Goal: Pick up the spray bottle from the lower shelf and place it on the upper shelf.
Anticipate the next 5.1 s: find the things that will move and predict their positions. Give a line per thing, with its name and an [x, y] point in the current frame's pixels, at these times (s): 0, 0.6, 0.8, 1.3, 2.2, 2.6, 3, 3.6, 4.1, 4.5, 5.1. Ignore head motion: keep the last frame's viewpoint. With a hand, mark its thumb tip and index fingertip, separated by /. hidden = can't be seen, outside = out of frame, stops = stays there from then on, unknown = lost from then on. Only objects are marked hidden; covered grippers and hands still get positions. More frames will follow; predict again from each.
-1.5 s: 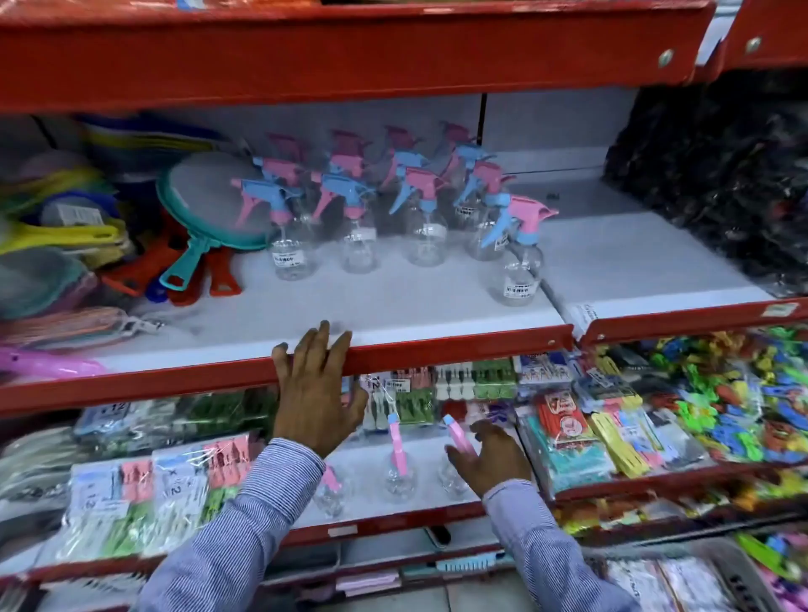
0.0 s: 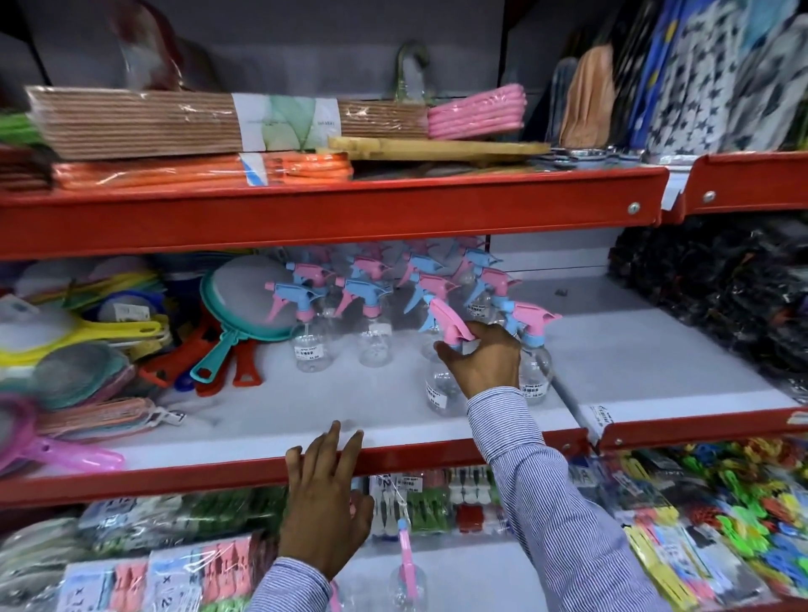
clear spray bottle with pink and blue trigger: [408, 570] [408, 570] [408, 570] [405, 571] [352, 389] [356, 367] [362, 371] stops
clear spray bottle with pink and blue trigger: [337, 597] [337, 597] [337, 597] [337, 597] [337, 597] [337, 597] [337, 597] [337, 597] [328, 592] [305, 567] [276, 374]
left hand: [362, 504]/[361, 442] [360, 505]/[360, 442] [360, 503]/[359, 437] [309, 501]/[295, 438] [291, 509]/[284, 441] [289, 514]/[285, 444] [290, 514]/[286, 445] [275, 506]/[261, 436] [228, 509]/[218, 450] [224, 513]/[218, 451] [224, 519]/[221, 453]
right hand: [438, 345]/[452, 337] [444, 348]/[490, 303] [444, 352]/[480, 314] [383, 576]/[417, 540] [354, 388]/[370, 373] [351, 359]/[371, 336] [361, 359]/[406, 313] [380, 382]/[418, 334] [296, 608]/[329, 568] [287, 575]/[295, 545] [252, 367]/[277, 353]

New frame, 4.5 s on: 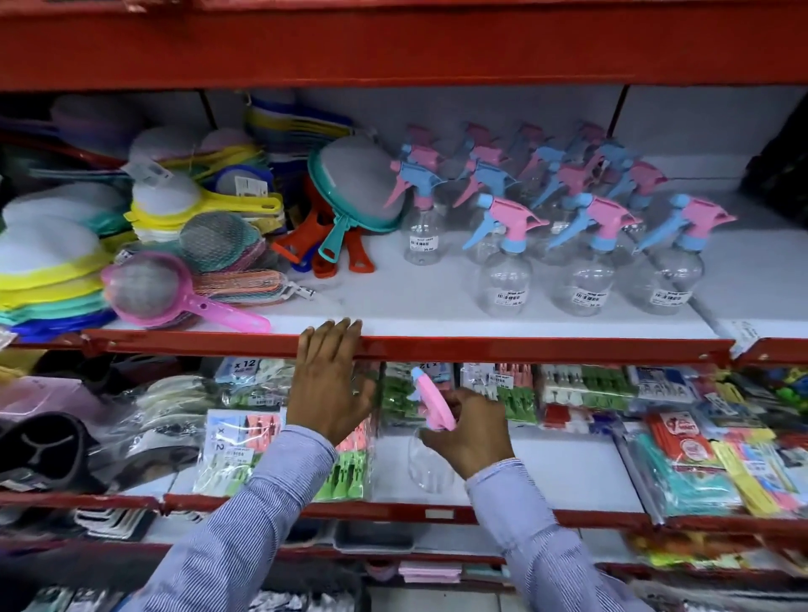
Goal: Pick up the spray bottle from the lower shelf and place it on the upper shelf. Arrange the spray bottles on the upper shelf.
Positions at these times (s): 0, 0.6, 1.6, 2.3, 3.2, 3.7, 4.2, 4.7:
clear spray bottle with pink and blue trigger: [432, 432] [421, 255] [418, 259] [423, 261] stops
left hand: [367, 378]/[357, 325] [367, 384]/[359, 327] [369, 379]/[356, 327] [426, 301]/[408, 270] [440, 305]/[439, 290] [503, 299]/[492, 272] [505, 299]/[503, 279] [584, 299]/[569, 270]
right hand: [426, 434]/[430, 412] [405, 242]/[427, 232] [426, 265]/[464, 207] [441, 302]/[442, 285] [526, 311]/[525, 296] [529, 301]/[532, 277] [577, 313]/[573, 294] [613, 298]/[612, 277]

